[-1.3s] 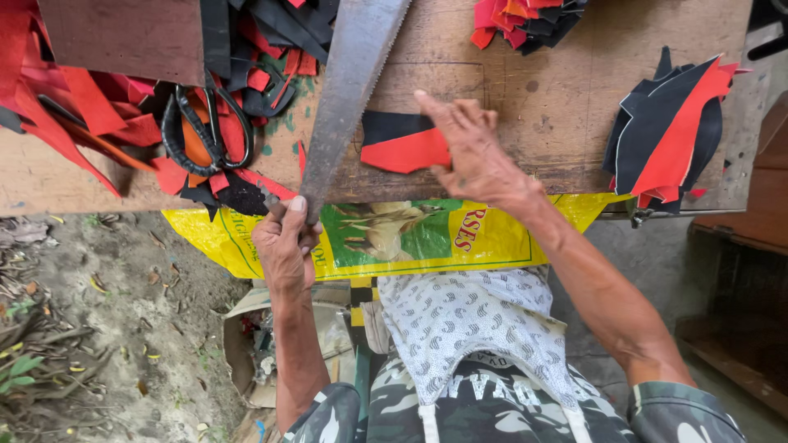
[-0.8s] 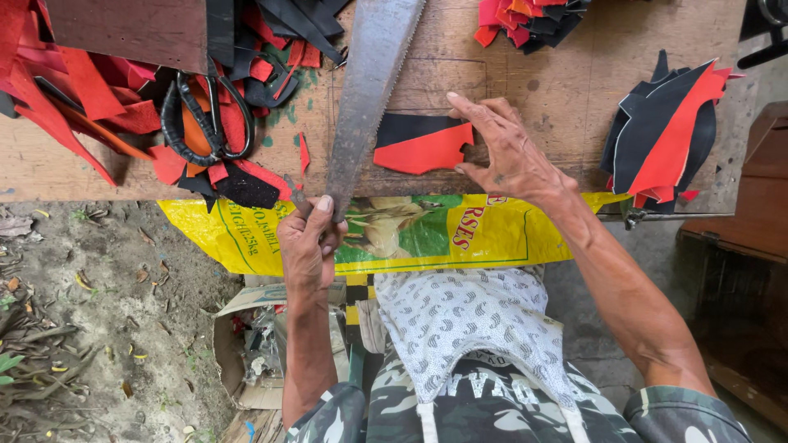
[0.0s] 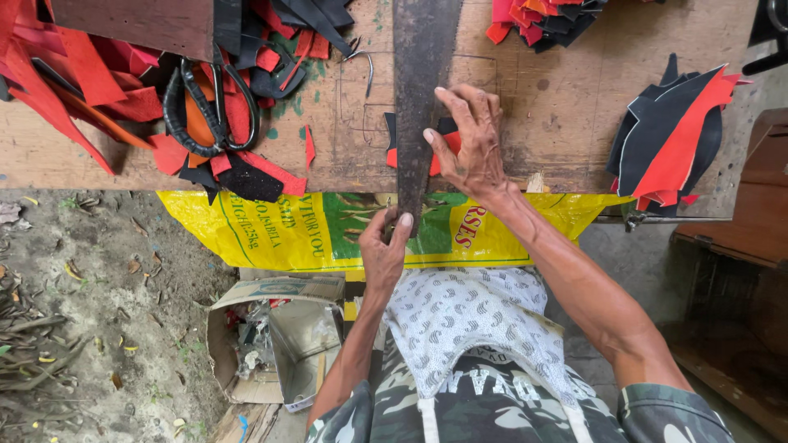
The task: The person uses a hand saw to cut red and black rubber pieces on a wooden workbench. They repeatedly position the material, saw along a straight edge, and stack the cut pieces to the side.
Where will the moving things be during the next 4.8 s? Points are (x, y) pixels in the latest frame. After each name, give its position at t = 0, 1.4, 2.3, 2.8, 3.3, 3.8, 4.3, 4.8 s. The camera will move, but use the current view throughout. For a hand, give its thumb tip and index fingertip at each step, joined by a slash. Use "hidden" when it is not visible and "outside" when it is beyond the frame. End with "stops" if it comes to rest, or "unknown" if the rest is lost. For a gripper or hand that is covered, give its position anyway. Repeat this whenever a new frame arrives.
small metal cutting knife: (389, 221) (391, 209) (389, 208) (337, 209) (372, 137) (384, 115) (387, 187) (370, 126)
notched red and black rubber piece: (433, 144) (437, 154) (437, 154) (495, 140) stops
left hand: (406, 217)/(410, 219) (414, 205)/(416, 202) (411, 206)/(415, 207) (355, 206)/(368, 196) (386, 122)/(384, 122) (395, 109)/(389, 115) (395, 176)/(393, 180) (386, 118)/(385, 123)
right hand: (432, 132)/(442, 89) (435, 130)/(432, 105) (435, 131)/(432, 105) (417, 180)/(420, 113) (425, 175)/(420, 117) stops

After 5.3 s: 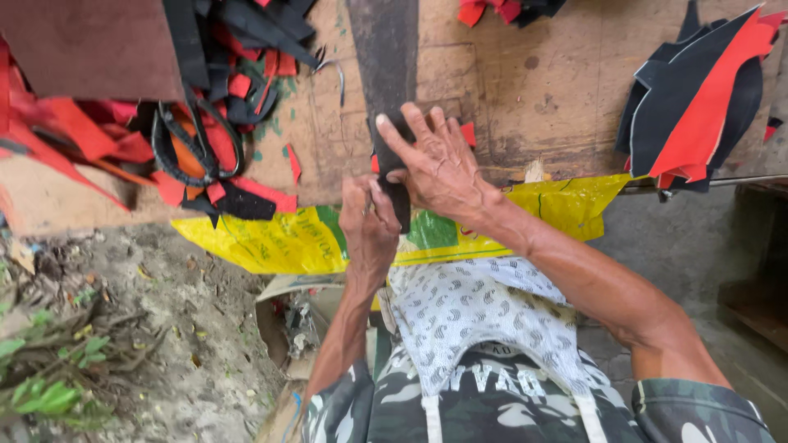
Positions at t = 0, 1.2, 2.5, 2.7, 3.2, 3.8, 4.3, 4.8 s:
handleless steel saw blade: (387, 59) (321, 73) (392, 64) (401, 59) (399, 63) stops
small metal cutting knife: (369, 201) (252, 221) (371, 223) (373, 213) stops
notched red and black rubber piece: (467, 134) (401, 134) (416, 138) (422, 139) (424, 140) (424, 142) (422, 145) (435, 95)
left hand: (373, 185)/(373, 180) (284, 225)/(292, 210) (394, 216)/(401, 211) (396, 212)/(404, 206) (395, 212)/(401, 212) (393, 215)/(400, 215) stops
right hand: (396, 179)/(382, 122) (426, 185)/(436, 134) (424, 173)/(407, 99) (433, 174)/(401, 113) (440, 175)/(400, 114) (439, 176)/(400, 115) (406, 187)/(404, 115) (403, 190)/(404, 114)

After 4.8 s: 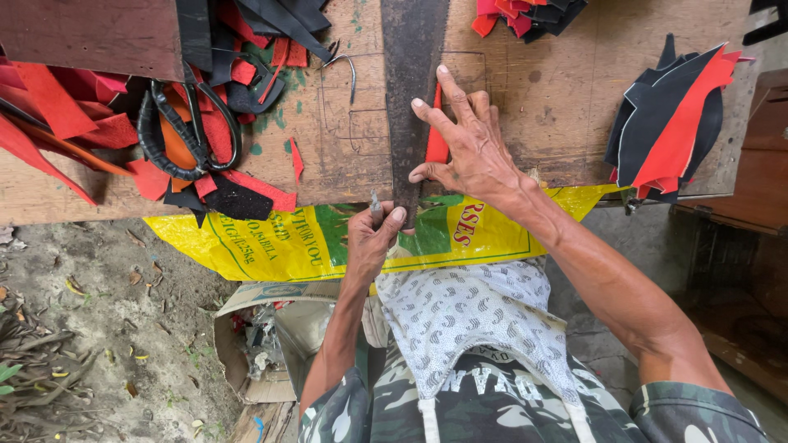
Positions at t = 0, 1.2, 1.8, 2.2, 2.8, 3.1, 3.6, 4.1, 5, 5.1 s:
handleless steel saw blade: (412, 62) (412, 62) (422, 50) (424, 50) (424, 51) (424, 52) (424, 54) (426, 51) (341, 35) (343, 30)
small metal cutting knife: (376, 212) (375, 212) (344, 174) (358, 120) (364, 109) (379, 123) (370, 117) (354, 149) (264, 196) (266, 190)
left hand: (399, 211)/(405, 217) (401, 210)/(406, 217) (357, 161)/(354, 154) (373, 99)/(378, 108) (381, 93)/(380, 107) (391, 107)/(391, 108) (385, 100)/(387, 105) (373, 153)/(367, 154) (278, 173)/(285, 179) (279, 170)/(287, 175)
right hand: (414, 185)/(418, 109) (413, 184)/(417, 108) (422, 183)/(407, 104) (429, 177)/(411, 99) (433, 176)/(412, 101) (435, 174)/(412, 102) (431, 175)/(412, 102) (428, 178)/(411, 102) (461, 125)/(461, 100) (456, 119)/(450, 90)

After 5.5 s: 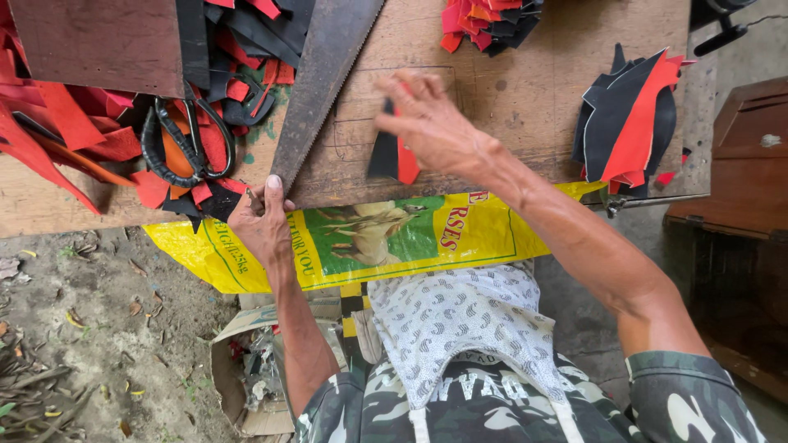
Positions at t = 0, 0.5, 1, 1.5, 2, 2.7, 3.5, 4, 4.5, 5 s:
handleless steel saw blade: (326, 54) (327, 55) (322, 52) (323, 51) (345, 7) outside (325, 40) (349, 49) (391, 66) (388, 69)
small metal cutting knife: (255, 201) (250, 197) (248, 195) (246, 196) (250, 192) (247, 191) (243, 199) (269, 209) (369, 236) (370, 229)
notched red and black rubber piece: (395, 150) (425, 144) (419, 143) (411, 144) (620, 103) (603, 118) stops
rectangular black rubber piece with red stripe: hidden hidden hidden outside outside outside (415, 119) (398, 131) (409, 142) (412, 143)
left hand: (271, 179)/(277, 184) (263, 174)/(274, 183) (257, 171)/(271, 183) (255, 173)/(270, 182) (261, 172)/(273, 181) (258, 170)/(269, 177) (260, 181)/(269, 190) (305, 196)/(311, 189) (393, 223)/(398, 224) (389, 218)/(395, 211)
right hand: (411, 143)/(384, 125) (488, 158)/(483, 152) (486, 172)/(467, 167) (425, 160)/(440, 132) (652, 66)/(676, 39) outside (458, 165)/(455, 142) (423, 182)/(417, 131) (421, 187)/(417, 144) (418, 186)/(393, 114)

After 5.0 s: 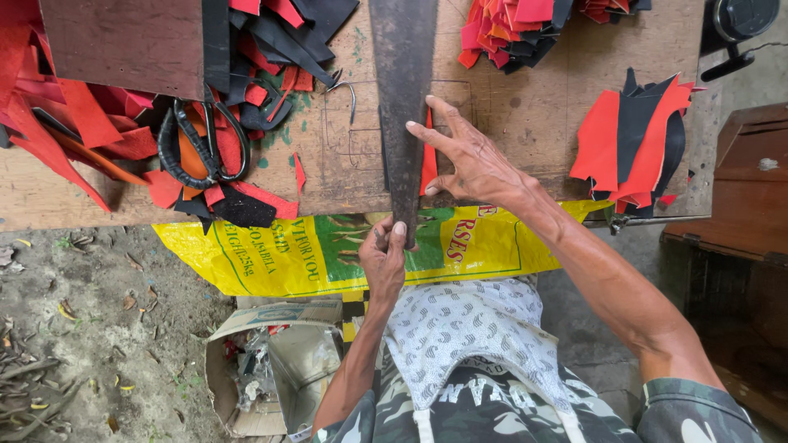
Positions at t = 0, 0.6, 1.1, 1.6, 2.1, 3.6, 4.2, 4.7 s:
small metal cutting knife: (380, 236) (378, 237) (377, 237) (377, 237) (378, 237) (352, 132) (372, 125) (361, 203)
rectangular black rubber piece with red stripe: (425, 153) (426, 155) (427, 156) (427, 156) (429, 155) hidden (438, 112) (438, 112)
left hand: (400, 226)/(405, 219) (401, 226)/(406, 223) (401, 225)/(405, 224) (402, 225)/(406, 228) (402, 225)/(406, 229) (364, 118)/(368, 128) (378, 110)/(372, 119) (376, 185)/(377, 186)
right hand: (430, 195)/(408, 125) (430, 200)/(412, 127) (433, 198)/(413, 124) (433, 198)/(412, 125) (427, 198)/(415, 127) (412, 194)/(400, 120) stops

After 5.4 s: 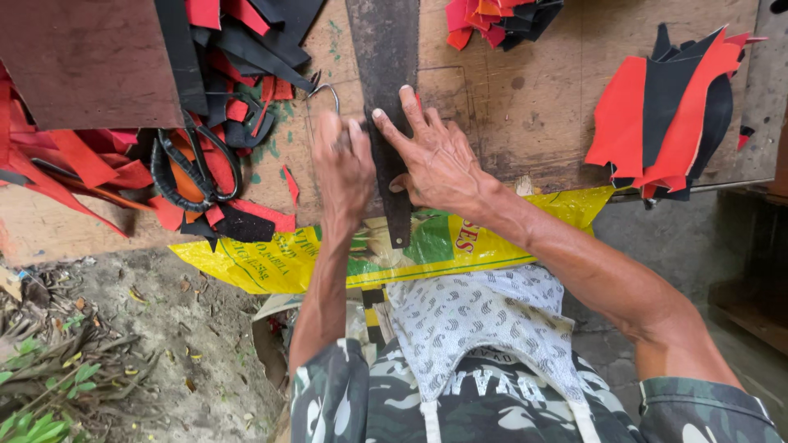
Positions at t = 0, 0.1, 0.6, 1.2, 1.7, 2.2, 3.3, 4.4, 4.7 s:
handleless steel saw blade: (388, 73) (388, 72) (383, 75) (301, 84) (381, 78) (395, 76) stops
small metal cutting knife: (346, 138) (355, 178) (325, 243) (216, 234) (361, 246) (377, 238) (376, 233) (325, 205) (328, 178)
rectangular black rubber piece with red stripe: (417, 101) (417, 101) (417, 101) (389, 151) (432, 135) (413, 146) (414, 144) (423, 140) (423, 140)
left hand: (351, 121)/(347, 132) (362, 159)/(360, 163) (330, 243)/(340, 231) (244, 225)/(249, 236) (394, 242)/(399, 238) (403, 234)/(403, 223) (403, 224)/(404, 218) (338, 190)/(334, 182) (338, 163)/(343, 168)
right hand: (401, 187)/(378, 115) (400, 188)/(377, 115) (391, 189)/(380, 117) (405, 149)/(399, 98) (462, 141)/(475, 111) (420, 158)/(417, 122) (400, 188)/(393, 129) (407, 188)/(383, 137) (407, 187)/(385, 138)

